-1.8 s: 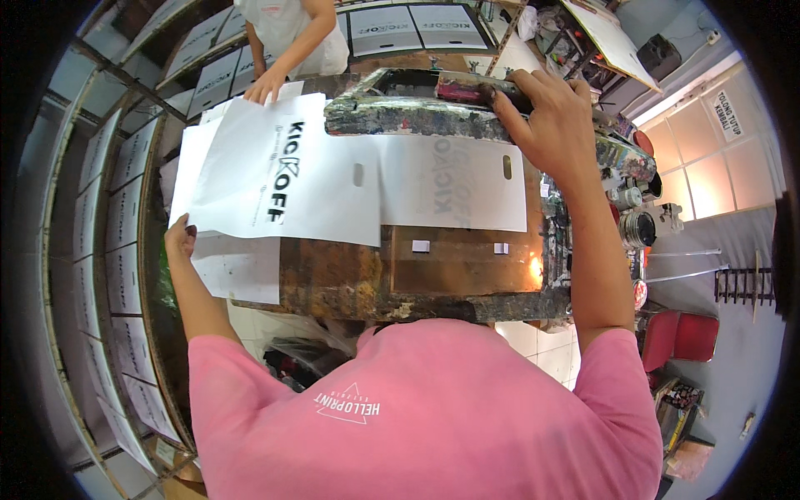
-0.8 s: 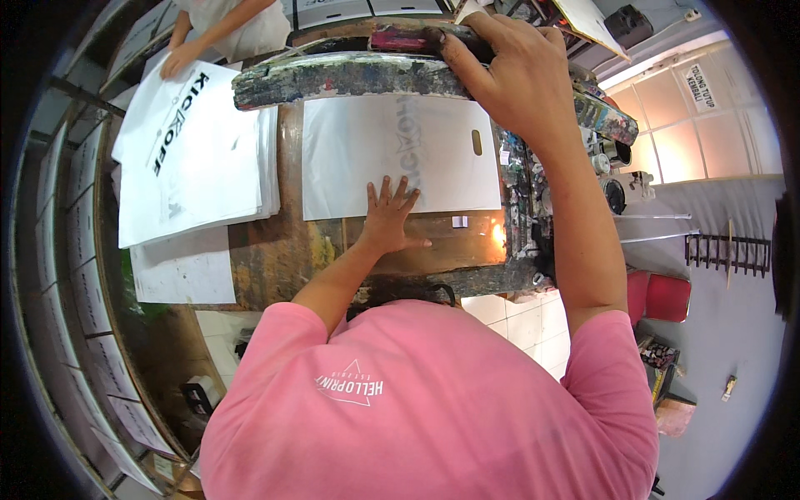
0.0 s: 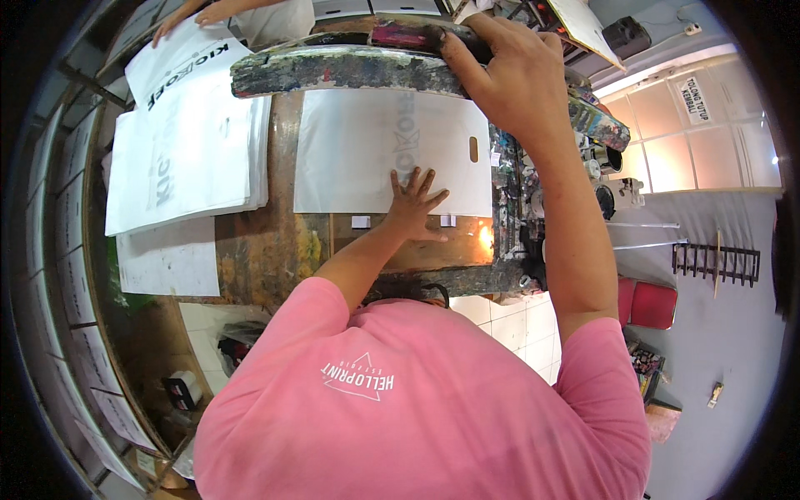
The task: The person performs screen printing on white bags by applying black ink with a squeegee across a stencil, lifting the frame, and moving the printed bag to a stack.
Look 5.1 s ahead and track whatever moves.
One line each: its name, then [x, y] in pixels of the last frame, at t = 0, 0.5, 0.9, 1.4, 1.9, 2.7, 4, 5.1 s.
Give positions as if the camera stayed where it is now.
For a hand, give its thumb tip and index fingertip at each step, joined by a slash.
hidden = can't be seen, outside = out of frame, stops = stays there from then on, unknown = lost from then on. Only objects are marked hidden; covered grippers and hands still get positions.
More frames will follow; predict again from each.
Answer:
ink-stained screen printing frame: [419, 62] [412, 68] [415, 63] [416, 83] [400, 141] [401, 142] [401, 136] [423, 53]
wooden squeegee: [425, 36] [428, 41] [430, 37] [445, 63] [401, 81] [410, 217] [413, 190] [428, 28]
white KICKOFF bag: [394, 152] [393, 152] [391, 151] [391, 162] hidden hidden hidden [410, 140]
left hand: [444, 241]/[446, 191] [445, 263]/[439, 211] [445, 260]/[437, 209] [399, 205]/[370, 153] [287, 246]/[325, 245] [300, 242]/[327, 249] [294, 240]/[332, 248] [351, 169]/[333, 147]
right hand: [446, 46]/[468, 29] [450, 46]/[472, 22] [451, 46]/[470, 22] [441, 76]/[464, 37] [397, 94]/[393, 78] [397, 236]/[396, 213] [409, 195]/[414, 182] [443, 31]/[473, 25]

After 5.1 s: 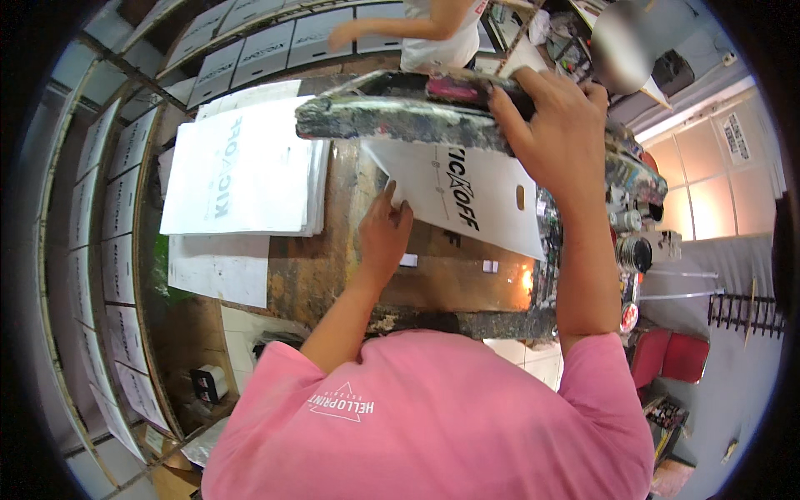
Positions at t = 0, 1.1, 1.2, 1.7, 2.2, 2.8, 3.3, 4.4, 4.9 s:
ink-stained screen printing frame: [472, 119] [443, 129] [445, 132] [438, 128] [439, 129] [432, 126] [437, 129] [470, 140] [461, 138]
wooden squeegee: [478, 94] [499, 134] [495, 132] [486, 124] [488, 126] [484, 125] [484, 129] [472, 119] [476, 115]
white KICKOFF bag: [460, 190] [248, 169] [242, 159] [242, 159] [242, 159] [242, 159] [242, 159] hidden hidden
bunch of white bags: hidden hidden hidden [240, 171] [240, 167] [228, 170] [224, 163] [233, 168] [345, 199]
left hand: [404, 212]/[388, 189] [224, 189]/[214, 189] [306, 204]/[299, 205] [320, 157]/[301, 150] [314, 150]/[298, 145] [295, 142]/[291, 149] [278, 141]/[282, 147] [301, 143]/[301, 133] [439, 168]/[439, 153]
right hand: [490, 99]/[519, 90] [503, 142]/[520, 121] [503, 142]/[520, 121] [500, 135]/[520, 117] [500, 137]/[520, 118] [500, 138]/[519, 121] [495, 141]/[515, 124] [481, 127]/[512, 117] [488, 122]/[513, 103]

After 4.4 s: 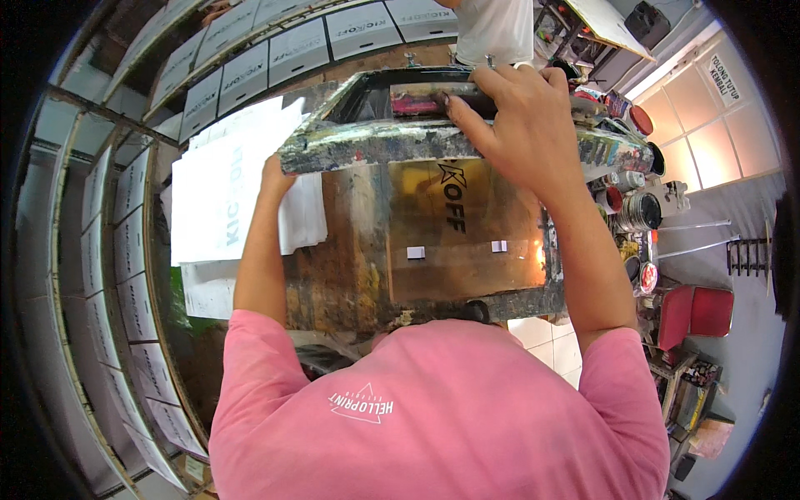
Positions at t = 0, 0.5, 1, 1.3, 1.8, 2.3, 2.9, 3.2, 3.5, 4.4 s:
ink-stained screen printing frame: [450, 121] [441, 120] [528, 126] [535, 134] [539, 139] [493, 136] [437, 113] [435, 114] [433, 115] [437, 126]
wooden squeegee: [448, 100] [451, 95] [485, 109] [508, 114] [511, 114] [449, 121] [457, 91] [455, 92] [453, 92] [456, 100]
bunch of white bags: [238, 187] [350, 201] [386, 216] [458, 211] [484, 217] [456, 216] [468, 182] [466, 183] [467, 184] [443, 192]
left hand: [300, 153]/[298, 144] [439, 158]/[436, 143] [483, 156]/[478, 147] [486, 161]/[479, 154] [494, 164]/[482, 163] [475, 188]/[457, 164] [434, 181]/[393, 164] [430, 178]/[398, 166] [432, 177]/[402, 163] [371, 178]/[360, 175]
right hand: [457, 106]/[488, 92] [463, 100]/[486, 77] [439, 120]/[477, 105] [431, 128]/[466, 114] [422, 132]/[459, 116] [438, 122]/[469, 103] [467, 96]/[492, 80] [467, 96]/[493, 85] [474, 97]/[495, 84] [463, 105]/[491, 94]

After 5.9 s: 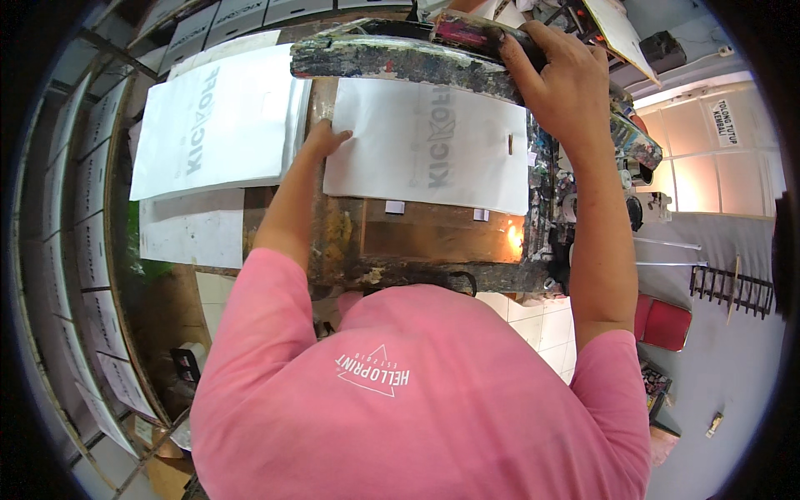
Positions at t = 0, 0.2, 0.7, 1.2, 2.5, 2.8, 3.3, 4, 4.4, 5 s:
ink-stained screen printing frame: [462, 62] [460, 65] [472, 61] [464, 62] [441, 122] [435, 129] [439, 129] [438, 132] [436, 135] [442, 130]
wooden squeegee: [485, 35] [480, 34] [489, 36] [487, 37] [455, 163] [444, 67] [445, 146] [439, 201] [440, 96] [457, 178]
bunch of white bags: [428, 144] [425, 143] [428, 142] [429, 139] [336, 125] stops
left hand: [346, 142]/[333, 126] [334, 158]/[324, 138] [426, 190]/[428, 158] [471, 223]/[473, 188] [322, 214]/[360, 215] [326, 224]/[359, 231] [327, 225]/[359, 227] [333, 217]/[368, 227] [329, 227]/[360, 237] [326, 220]/[365, 226]
right hand: [506, 46]/[527, 29] [500, 46]/[518, 29] [502, 44]/[522, 29] [500, 43]/[522, 28] [454, 170]/[445, 146] [433, 73]/[429, 60] [426, 156]/[431, 139] [425, 215]/[425, 192] [423, 106]/[426, 92] [437, 182]/[446, 171]

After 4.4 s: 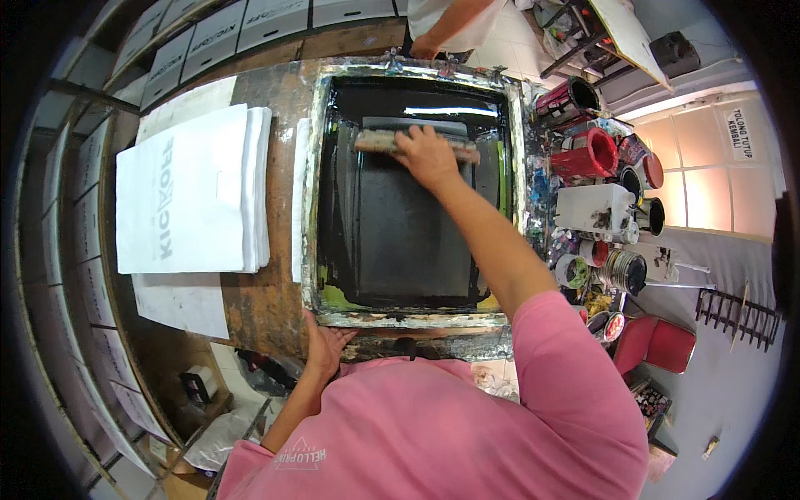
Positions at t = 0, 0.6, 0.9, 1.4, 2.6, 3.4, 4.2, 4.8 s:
ink-stained screen printing frame: [415, 190] [415, 199] [420, 235] [414, 232] [417, 198] [398, 196] [411, 194] [415, 196]
wooden squeegee: [416, 146] [430, 261] [425, 303] [424, 197] [426, 155] [413, 138] [421, 146] [422, 228]
white KICKOFF bag: hidden hidden hidden [392, 318] [174, 321] [136, 222] stops
white KICKOFF bag: hidden hidden hidden hidden [381, 307] [400, 227] hidden hidden
left hand: [302, 308]/[339, 304] [296, 309]/[340, 301] [252, 331]/[320, 302] [364, 294]/[323, 254] [249, 228]/[228, 199] [457, 271]/[462, 243] [286, 306]/[321, 296] [289, 310]/[325, 298]
right hand: [397, 160]/[400, 143] [406, 268]/[417, 252] [408, 309]/[426, 293] [420, 223]/[479, 187] [442, 180]/[504, 133] [446, 164]/[518, 142] [423, 158]/[411, 137] [406, 243]/[406, 220]

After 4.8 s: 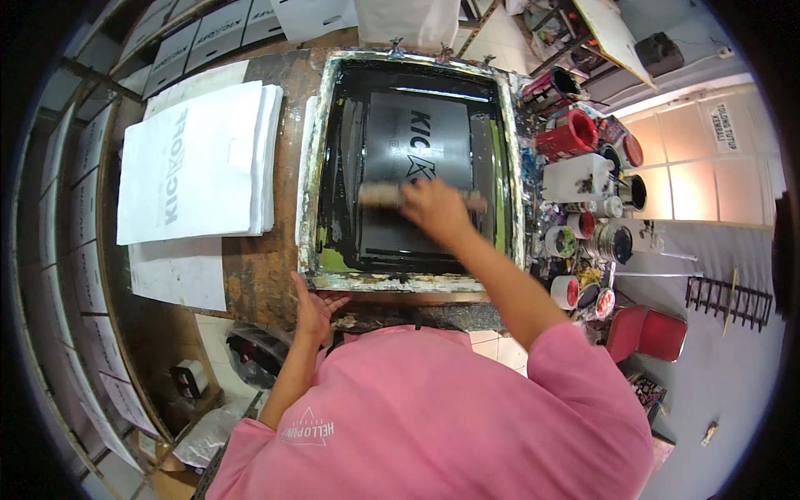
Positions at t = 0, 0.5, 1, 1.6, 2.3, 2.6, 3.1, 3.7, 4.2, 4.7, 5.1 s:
ink-stained screen printing frame: [415, 169] [415, 166] [411, 170] [420, 178] [440, 138] [446, 89] [446, 103] [407, 166] stops
wooden squeegee: [421, 197] [414, 264] [414, 120] [430, 262] [441, 97] [443, 44] [453, 54] [433, 234] [420, 104] [418, 248] [415, 184]
white KICKOFF bag: hidden hidden hidden hidden [406, 191] [407, 171] [268, 193] [203, 188] stops
left hand: [291, 272]/[325, 267] [299, 262]/[335, 269] [296, 274]/[328, 277] [286, 273]/[329, 268] [372, 256]/[334, 220] [343, 204]/[326, 183] [175, 247]/[155, 230] [288, 272]/[327, 244] [304, 277]/[331, 272] [308, 260]/[340, 261] [306, 266]/[338, 269]
right hand: [406, 211]/[407, 189] [400, 273]/[399, 251] [397, 131]/[400, 115] [415, 266]/[422, 248] [448, 110]/[489, 101] [455, 54]/[499, 47] [456, 69]/[500, 62] [439, 236]/[429, 205] [403, 114]/[407, 102] [402, 263]/[401, 241] [401, 195]/[399, 178]

